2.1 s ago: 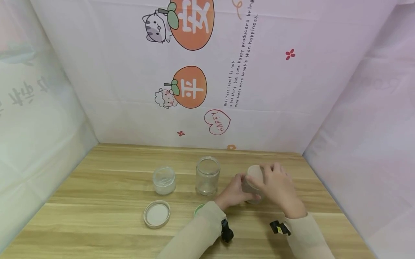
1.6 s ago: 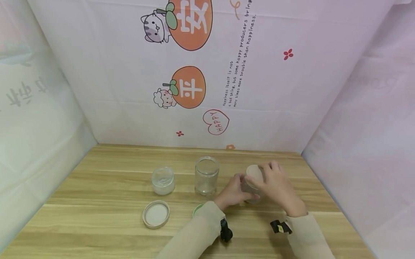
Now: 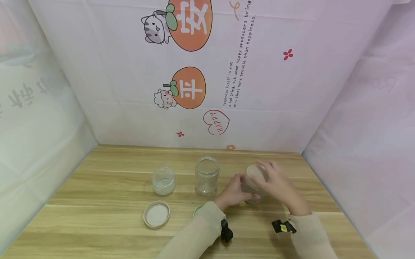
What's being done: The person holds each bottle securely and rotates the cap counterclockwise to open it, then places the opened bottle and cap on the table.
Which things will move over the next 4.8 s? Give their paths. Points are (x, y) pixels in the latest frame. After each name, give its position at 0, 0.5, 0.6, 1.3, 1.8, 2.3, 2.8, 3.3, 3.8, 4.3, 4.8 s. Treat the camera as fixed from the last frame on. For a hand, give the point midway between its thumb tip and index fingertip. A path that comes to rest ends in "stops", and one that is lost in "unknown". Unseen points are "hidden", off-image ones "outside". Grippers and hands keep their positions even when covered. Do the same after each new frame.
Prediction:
beige jar lid: (255, 173) (255, 173) (255, 173) (256, 173) (256, 173) (255, 173) (255, 173) (256, 171) (259, 171) (264, 176) (270, 183)
right hand: (257, 169) (256, 171) (256, 172) (258, 173) (257, 172) (258, 171) (257, 172) (258, 170) (260, 169) (266, 172) (269, 180)

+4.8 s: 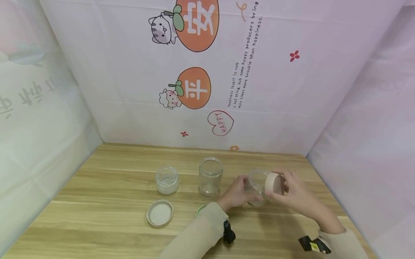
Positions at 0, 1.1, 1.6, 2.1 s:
beige jar lid: (274, 185) (269, 217) (266, 220) (264, 221)
right hand: (274, 181) (275, 214) (271, 219) (269, 221)

